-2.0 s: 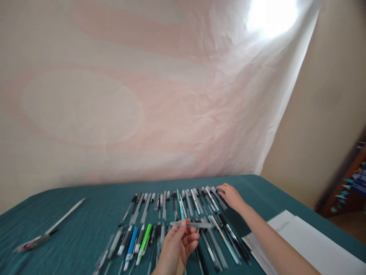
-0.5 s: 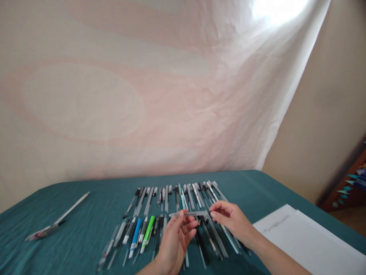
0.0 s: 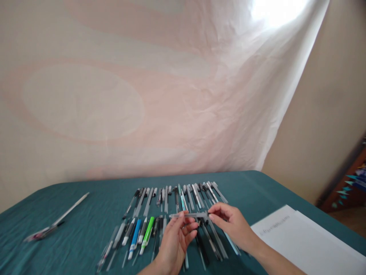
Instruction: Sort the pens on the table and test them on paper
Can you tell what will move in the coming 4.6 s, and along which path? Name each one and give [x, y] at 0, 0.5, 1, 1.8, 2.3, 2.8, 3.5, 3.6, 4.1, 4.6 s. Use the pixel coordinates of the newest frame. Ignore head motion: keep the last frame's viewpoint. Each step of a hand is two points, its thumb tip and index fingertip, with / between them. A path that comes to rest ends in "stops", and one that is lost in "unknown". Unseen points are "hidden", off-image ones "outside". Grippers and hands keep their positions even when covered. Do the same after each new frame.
right hand: [212, 217]/[210, 216] [212, 215]/[210, 214] [213, 213]/[213, 221] [214, 215]/[213, 220] [213, 217]/[213, 219] [215, 214]/[214, 219] [215, 218]/[214, 218] [215, 217]/[214, 220] [214, 211]/[216, 229] [217, 220]/[221, 233]

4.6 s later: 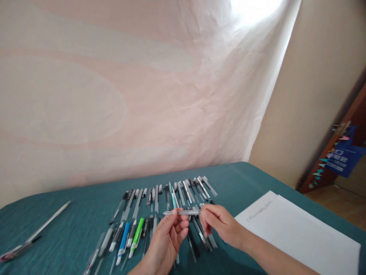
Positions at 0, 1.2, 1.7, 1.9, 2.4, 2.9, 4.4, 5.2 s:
clear pen with black end: [184, 212] [243, 202] [228, 188] [232, 184] [242, 198] [243, 199] [246, 198] [247, 198]
white paper sheets: [295, 233] [297, 237] [273, 228] stops
left hand: [178, 213]/[181, 211] [205, 259]/[211, 263] [206, 258]/[210, 264] [206, 259]/[210, 265] [207, 260]/[211, 266] [207, 260]/[211, 267] [203, 249]/[209, 246] [203, 249]/[209, 248]
right hand: [203, 216]/[207, 228] [238, 203]/[237, 205] [224, 191]/[223, 191] [228, 187]/[223, 181] [234, 195]/[232, 198] [234, 200]/[236, 207] [237, 201]/[240, 206] [238, 200]/[240, 206]

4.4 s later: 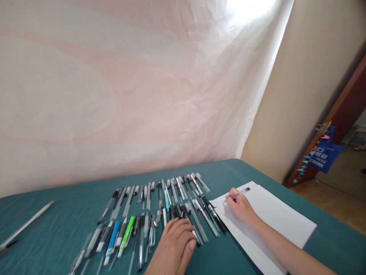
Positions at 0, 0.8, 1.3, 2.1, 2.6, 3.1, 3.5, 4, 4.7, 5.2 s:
clear pen with black end: [237, 194] [238, 194] [237, 194] [239, 196] [214, 178] [210, 177] [207, 175] [198, 231] [197, 231] [209, 235]
left hand: [193, 245]/[199, 242] [193, 245]/[200, 244] [194, 246]/[200, 243] [193, 246]/[199, 245] [192, 246]/[197, 245] [192, 246]/[197, 246] [192, 245]/[196, 238] [186, 230]/[186, 218] [183, 228]/[184, 228] [173, 217]/[177, 221]
right hand: [228, 196]/[231, 202] [229, 196]/[231, 201] [229, 196]/[231, 201] [228, 194]/[226, 196] [209, 178]/[209, 175] unknown

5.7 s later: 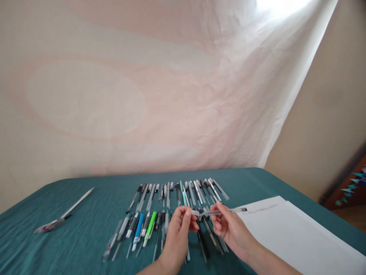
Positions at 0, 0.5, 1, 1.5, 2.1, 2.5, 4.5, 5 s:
clear pen with black end: [222, 212] [219, 214] [216, 216] [217, 224] hidden hidden [242, 183] [238, 176]
left hand: [190, 211]/[194, 213] [194, 214]/[198, 216] [197, 219]/[204, 217] [203, 227]/[205, 233] stops
right hand: [219, 203]/[212, 211] [216, 207]/[210, 214] [216, 208]/[213, 217] [211, 214]/[210, 228] [223, 200]/[222, 218] [222, 201]/[221, 219] [246, 191]/[245, 193] [234, 189]/[232, 184]

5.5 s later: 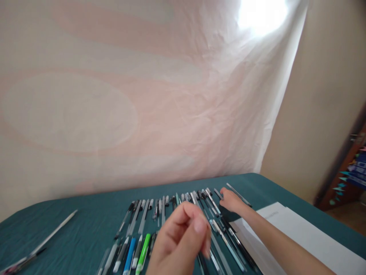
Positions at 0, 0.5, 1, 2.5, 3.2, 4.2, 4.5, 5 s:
translucent gray pen: [220, 196] [228, 198] [202, 217] [178, 203] [187, 209] [204, 218] [205, 221] [205, 223]
right hand: [222, 199]/[221, 195] [225, 200]/[226, 205] [207, 231]/[206, 231] [221, 215]/[216, 216] [223, 209]/[221, 211] [215, 194]/[210, 195] [213, 194]/[210, 196] [215, 196]/[213, 199]

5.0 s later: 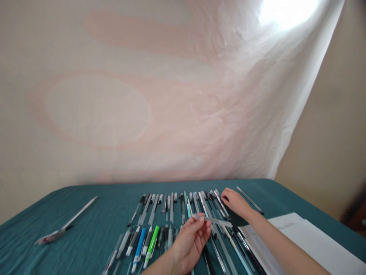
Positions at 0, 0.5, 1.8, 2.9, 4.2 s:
right hand: [223, 197]/[222, 200] [233, 204]/[231, 208] [239, 231]/[235, 233] [234, 231]/[229, 224] [235, 234]/[238, 245]

